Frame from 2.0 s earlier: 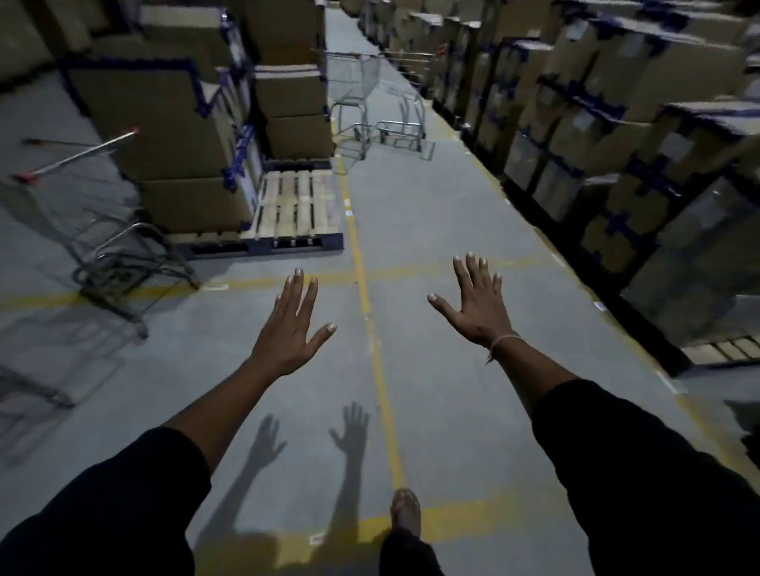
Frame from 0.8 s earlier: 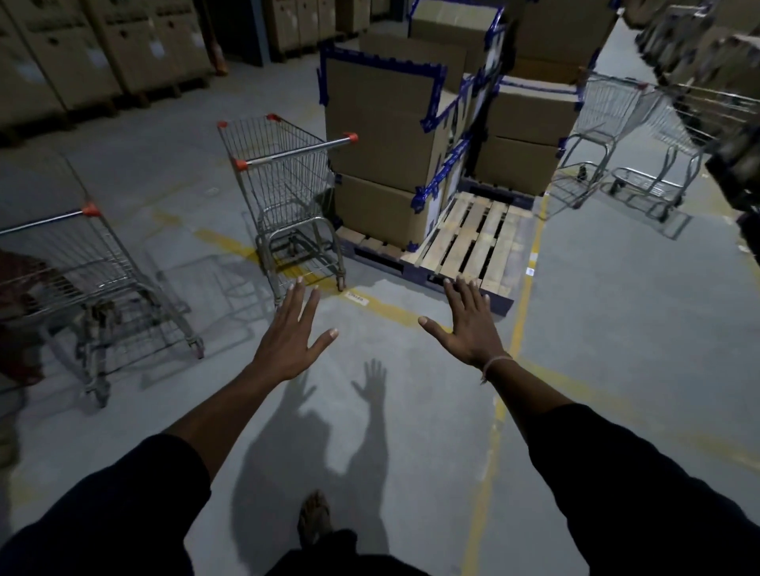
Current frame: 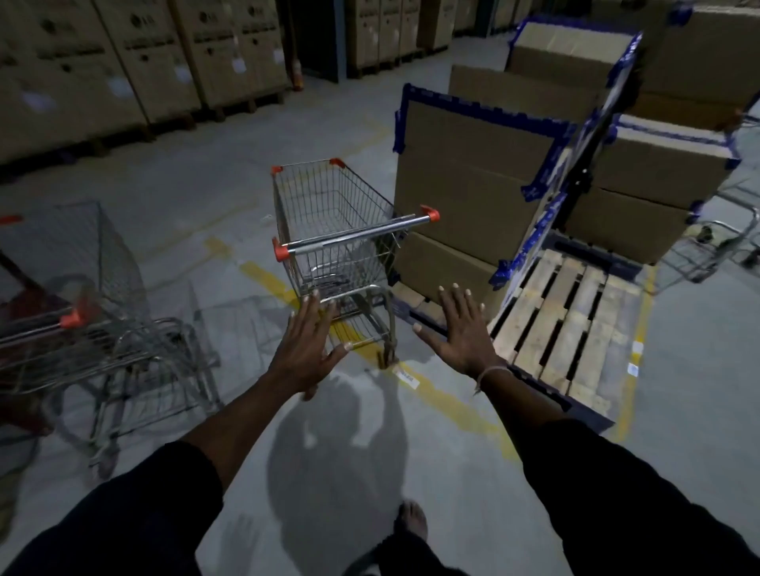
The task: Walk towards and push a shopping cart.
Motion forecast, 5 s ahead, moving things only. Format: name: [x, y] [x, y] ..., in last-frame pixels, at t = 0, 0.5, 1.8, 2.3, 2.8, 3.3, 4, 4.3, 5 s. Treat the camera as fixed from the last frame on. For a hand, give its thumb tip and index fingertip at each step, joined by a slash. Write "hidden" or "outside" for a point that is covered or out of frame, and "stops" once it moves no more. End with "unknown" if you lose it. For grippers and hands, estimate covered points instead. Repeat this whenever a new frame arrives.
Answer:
wire shopping cart with two orange front corners: [338, 247] [347, 209] [345, 233] [353, 259] [382, 300] [434, 372] [530, 514] [562, 546] outside
left hand: [347, 343]/[330, 301] [351, 233]/[330, 220] [354, 273]/[315, 290] [359, 311]/[316, 322] [374, 359]/[333, 355] [405, 453]/[357, 427] outside/[393, 525] outside/[414, 533] outside
right hand: [419, 326]/[441, 289] [379, 228]/[384, 210] [369, 283]/[388, 278] [362, 313]/[402, 325] [378, 365]/[425, 378] [406, 465]/[465, 479] outside outside outside

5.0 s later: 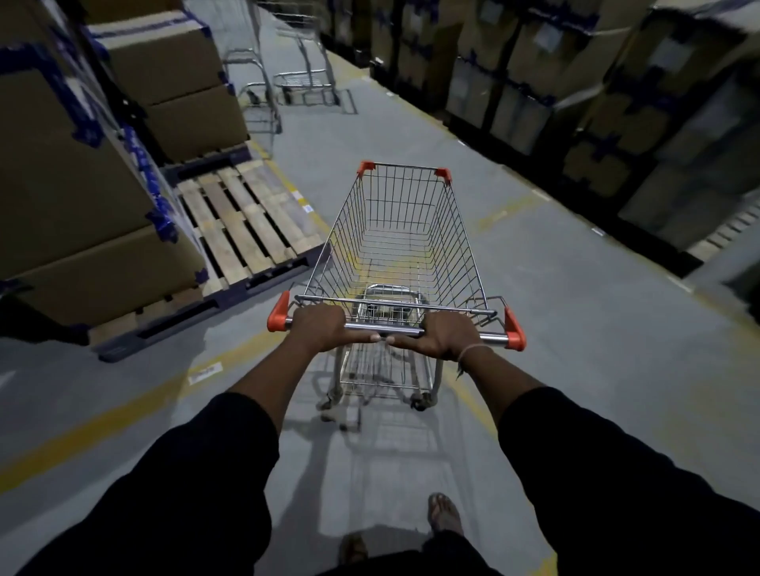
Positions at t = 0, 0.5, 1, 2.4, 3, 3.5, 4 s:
wire shopping cart with two orange front corners: [395, 264] [472, 259] [570, 248] outside outside outside outside
left hand: [380, 339]/[331, 338] [442, 331]/[396, 318] [515, 314]/[468, 296] [758, 303]/[697, 281] outside outside outside
right hand: [386, 342]/[435, 346] [447, 331]/[488, 348] [524, 315]/[567, 344] [759, 306]/outside outside outside outside

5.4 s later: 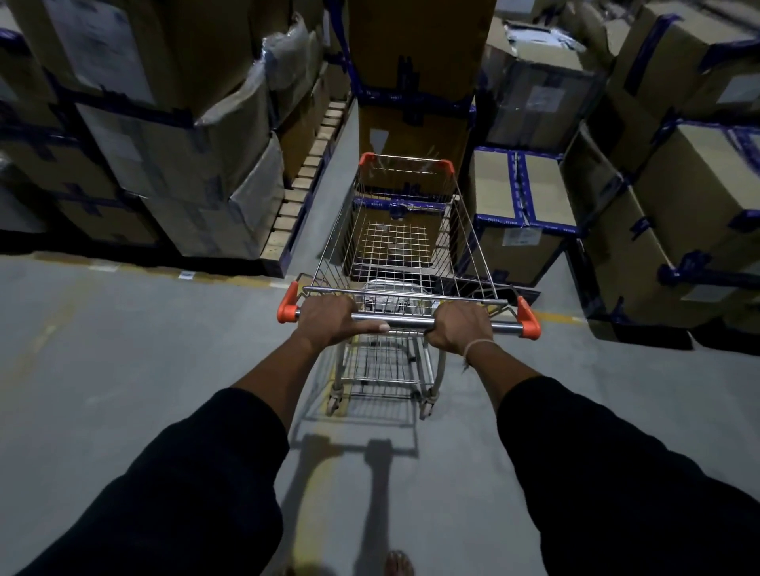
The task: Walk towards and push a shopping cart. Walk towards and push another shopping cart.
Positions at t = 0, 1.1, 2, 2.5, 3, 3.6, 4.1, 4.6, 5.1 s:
wire shopping cart with two orange front corners: [398, 259] [401, 262] [353, 313] [353, 313] hidden hidden hidden hidden hidden
left hand: [387, 329]/[344, 329] [375, 318]/[346, 301] [60, 451]/[19, 413] outside outside outside outside outside outside
right hand: [429, 331]/[445, 325] [412, 332]/[433, 308] [140, 399]/[159, 326] outside outside outside outside outside outside

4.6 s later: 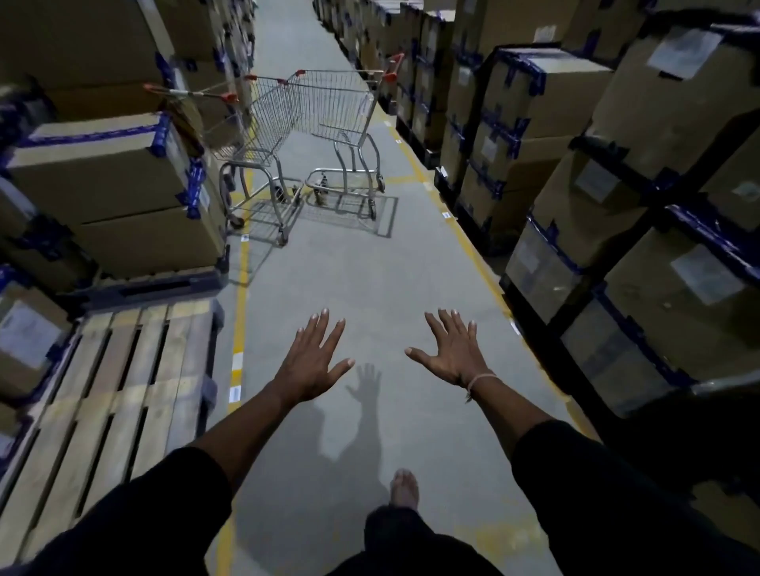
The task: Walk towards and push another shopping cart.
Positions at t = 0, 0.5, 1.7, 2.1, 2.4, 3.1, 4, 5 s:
wire shopping cart with one orange front corner: [335, 125] [335, 125] [335, 125] [335, 125] [335, 125] [335, 125] [342, 129] [365, 117]
left hand: [352, 359]/[338, 319] [382, 231]/[368, 219] [398, 113]/[391, 108] [410, 91]/[402, 86] [409, 75]/[401, 71] [406, 64]/[394, 65] [403, 64]/[396, 72] [392, 71]/[379, 80]
right hand: [410, 348]/[430, 313] [417, 222]/[429, 206] [415, 112]/[425, 107] [419, 89]/[427, 82] [414, 83]/[421, 75] [408, 71]/[400, 57] [400, 77]/[401, 75] [392, 81]/[403, 79]

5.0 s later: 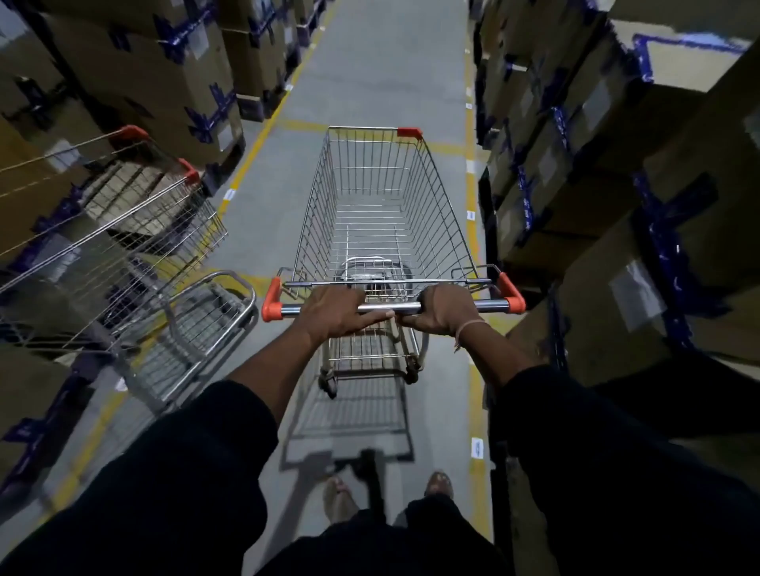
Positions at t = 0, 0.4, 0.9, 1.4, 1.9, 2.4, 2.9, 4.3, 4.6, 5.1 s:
wire shopping cart with one orange front corner: [378, 243] [402, 263] [428, 307] [424, 329] [407, 366] [378, 450] outside outside outside hidden
left hand: [393, 312]/[355, 312] [382, 355]/[339, 347] [368, 454]/[323, 422] [307, 490]/[268, 449] [186, 547]/[183, 478] outside outside unknown
right hand: [397, 318]/[432, 316] [391, 358]/[426, 360] [394, 455]/[421, 464] [342, 491]/[369, 506] [237, 544]/[262, 572] outside outside unknown

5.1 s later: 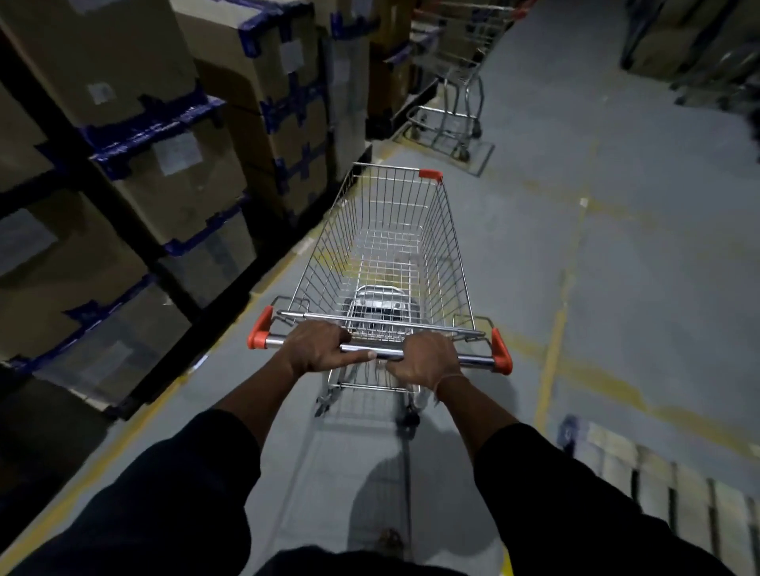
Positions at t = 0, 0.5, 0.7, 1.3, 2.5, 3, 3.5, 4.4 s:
wire shopping cart with one orange front corner: [386, 276] [451, 210] [471, 187] [532, 138] [599, 65] [615, 47] [625, 30] [616, 2]
left hand: [372, 354]/[332, 354] [432, 269]/[394, 266] [456, 239]/[421, 237] [517, 176]/[489, 178] [592, 93]/[567, 98] [610, 68]/[585, 75] [621, 52]/[599, 55] [620, 20]/[602, 27]
right hand: [386, 361]/[411, 358] [439, 282]/[460, 283] [463, 252]/[481, 254] [523, 189]/[538, 196] [597, 104]/[608, 108] [612, 79]/[621, 83] [624, 59]/[631, 62] [621, 27]/[627, 30]

